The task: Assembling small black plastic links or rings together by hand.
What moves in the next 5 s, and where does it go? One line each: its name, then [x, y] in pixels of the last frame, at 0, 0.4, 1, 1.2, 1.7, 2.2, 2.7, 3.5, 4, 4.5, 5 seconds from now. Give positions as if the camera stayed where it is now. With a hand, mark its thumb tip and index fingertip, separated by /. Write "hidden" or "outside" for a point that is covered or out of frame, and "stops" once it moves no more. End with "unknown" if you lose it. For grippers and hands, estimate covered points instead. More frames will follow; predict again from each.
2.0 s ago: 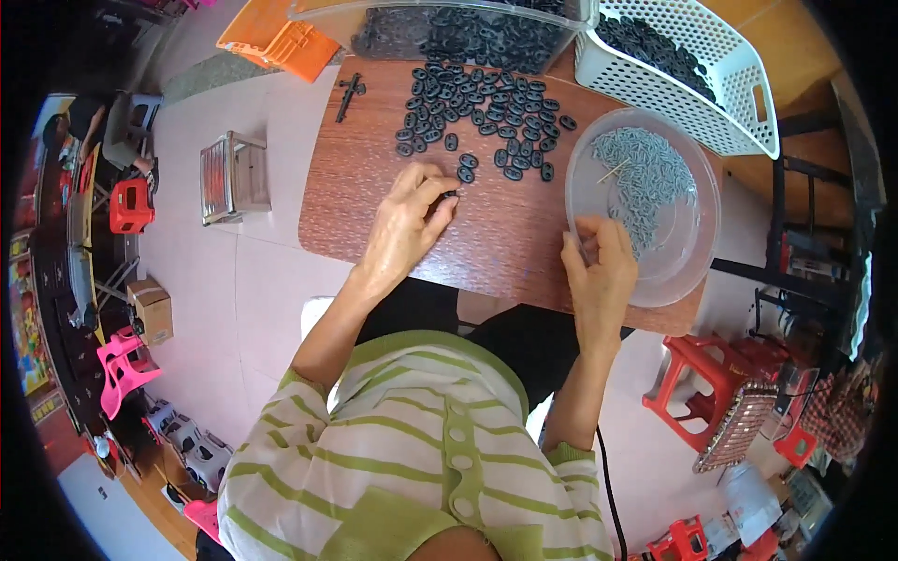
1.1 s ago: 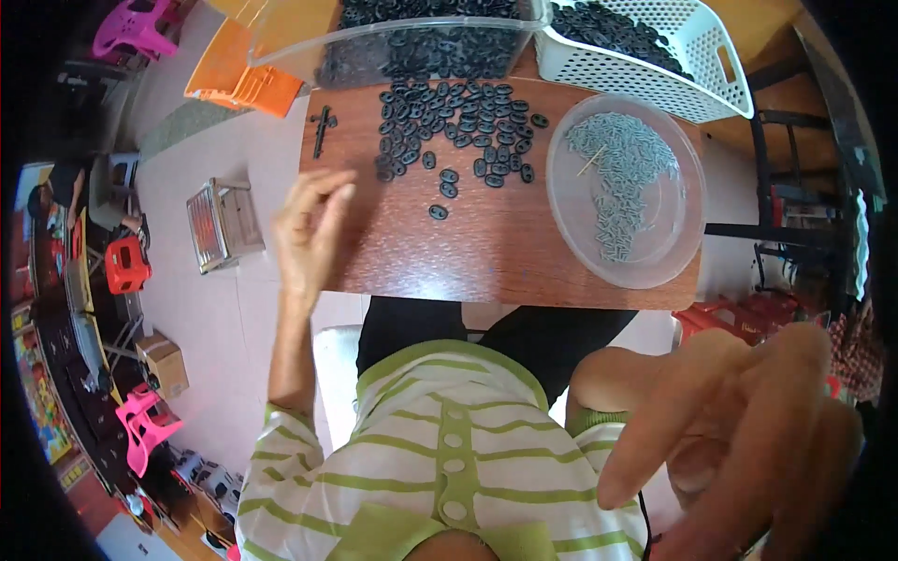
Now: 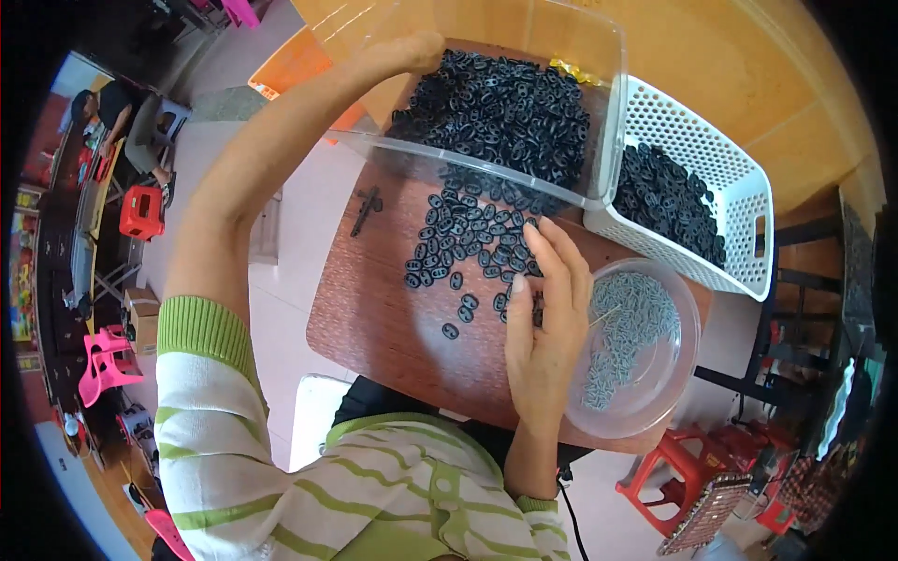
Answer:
handful of black plastic links: hidden hidden hidden hidden hidden [482, 154] [506, 170] [501, 109] [489, 124] [453, 289] [430, 297]
left hand: [434, 61]/[430, 61] [430, 87]/[429, 92] [427, 69]/[426, 69] [435, 104]/[434, 102] [462, 123]/[456, 124] [505, 143]/[496, 147] [538, 171]/[533, 182] [537, 118]/[532, 113] [546, 121]/[539, 120] [484, 312]/[483, 300] [464, 301]/[456, 294]
right hand: [526, 283]/[533, 233] [528, 246]/[544, 187] [525, 248]/[536, 196] unknown

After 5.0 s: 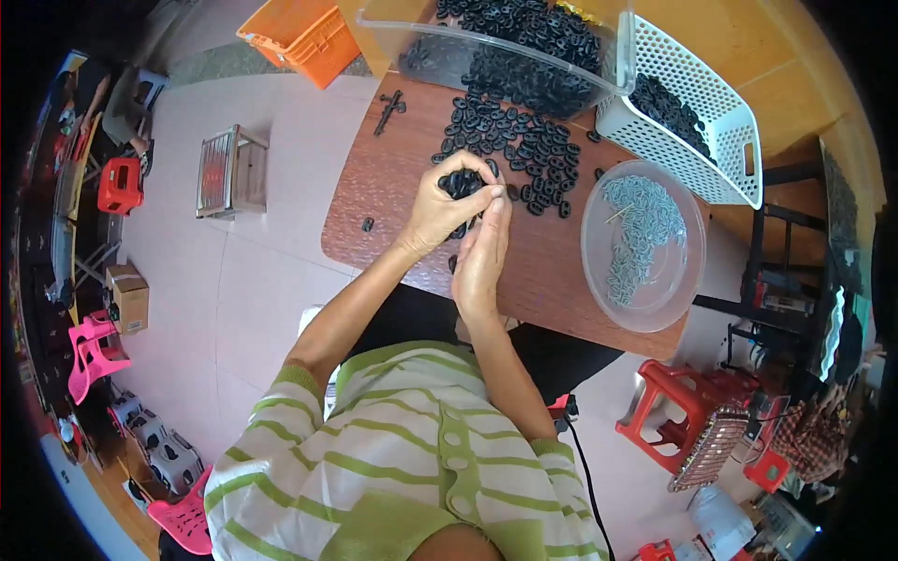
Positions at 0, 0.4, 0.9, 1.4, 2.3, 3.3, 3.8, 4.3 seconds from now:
handful of black plastic links: [464, 187] [466, 189] [464, 210] stops
left hand: [501, 189]/[492, 182] [484, 171]/[480, 179] [472, 167]/[463, 195] [422, 146]/[429, 181] [395, 218]/[398, 201] [475, 359]/[493, 358] [532, 348]/[560, 353] [498, 335]/[519, 342]
right hand: [505, 176]/[487, 175] [481, 193]/[499, 166] [505, 194]/[505, 161] [432, 294]/[431, 278] [555, 341]/[552, 330] [552, 359]/[542, 358] [500, 305]/[501, 301] [454, 328]/[455, 322]

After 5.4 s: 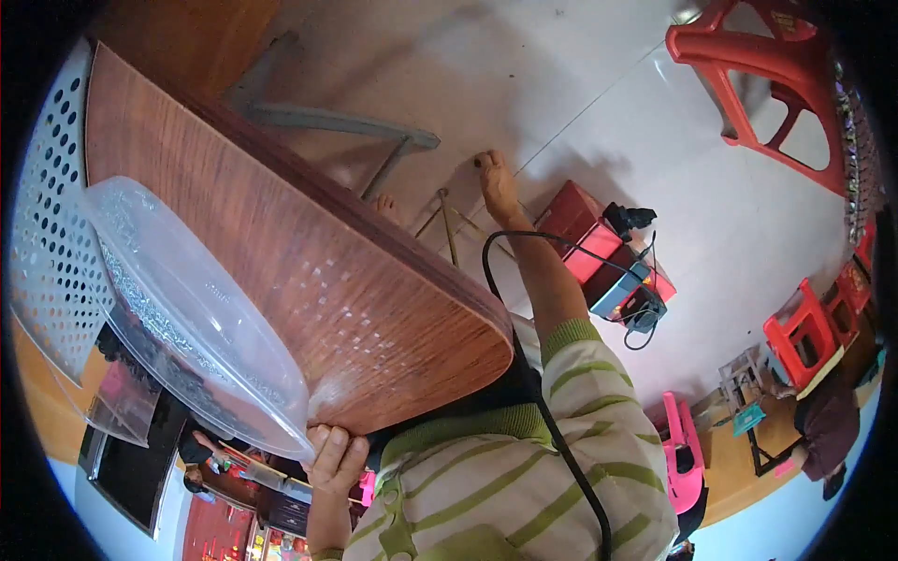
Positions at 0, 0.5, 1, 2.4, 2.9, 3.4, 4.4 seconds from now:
black oval plastic link: [478, 163] [477, 161] hidden [271, 424] [257, 393] [255, 398] [315, 484]
left hand: [355, 435]/[363, 443] [365, 436]/[365, 445] [385, 417]/[396, 401] [422, 435]/[415, 422] [417, 439]/[413, 425] [411, 441]/[405, 427] [431, 363]/[429, 357]
right hand: [484, 170]/[481, 162] [480, 159]/[481, 158] [546, 218]/[538, 199] [283, 429]/[276, 425] [263, 394]/[253, 387] [260, 406]/[252, 395] [329, 490]/[325, 478]

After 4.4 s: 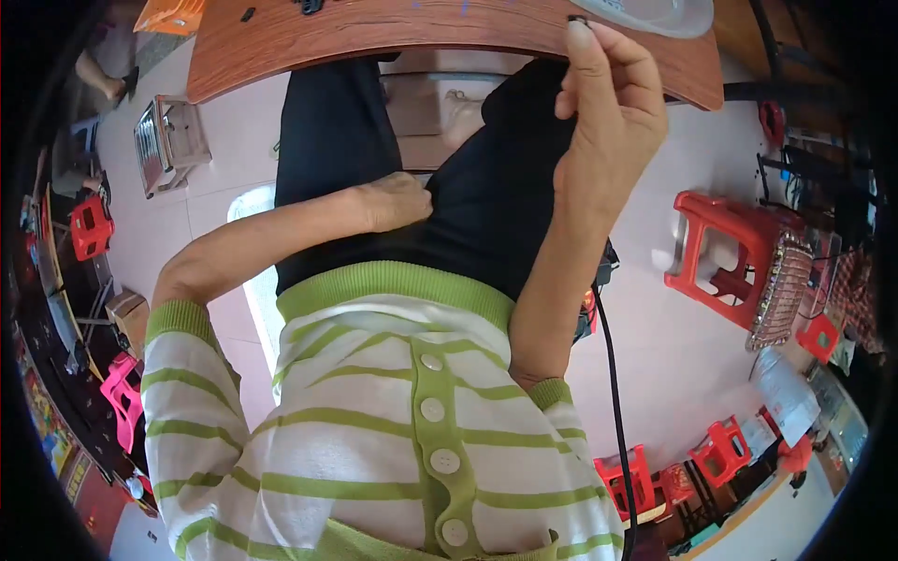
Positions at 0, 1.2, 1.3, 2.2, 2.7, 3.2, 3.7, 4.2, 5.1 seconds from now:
black oval plastic link: [578, 20] [412, 33] [390, 34] outside [401, 3] outside outside outside outside
left hand: [408, 207]/[403, 205] [398, 61]/[406, 38] [381, 56]/[390, 33] [393, 5]/outside [397, 11]/[403, 2] [393, 3]/outside [394, 2]/outside [403, 6]/outside outside
right hand: [579, 35]/[584, 32] [430, 36]/[424, 37] [409, 35]/[406, 38] outside [607, 3]/[626, 1] outside outside outside outside

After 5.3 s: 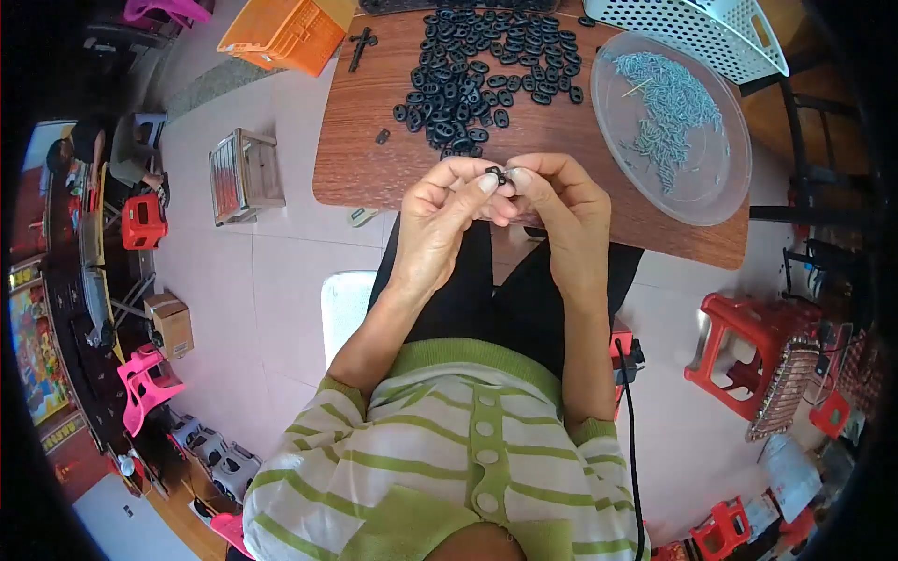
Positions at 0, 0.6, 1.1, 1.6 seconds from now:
black oval plastic link: [495, 175] [487, 174] [486, 178] [470, 166]
left hand: [482, 177]/[497, 171] [478, 177]/[490, 170] [481, 182]/[487, 171] [462, 171]/[471, 160]
right hand: [523, 176]/[514, 167] [509, 176]/[503, 173] [502, 180]/[502, 178] [501, 166]/[494, 160]

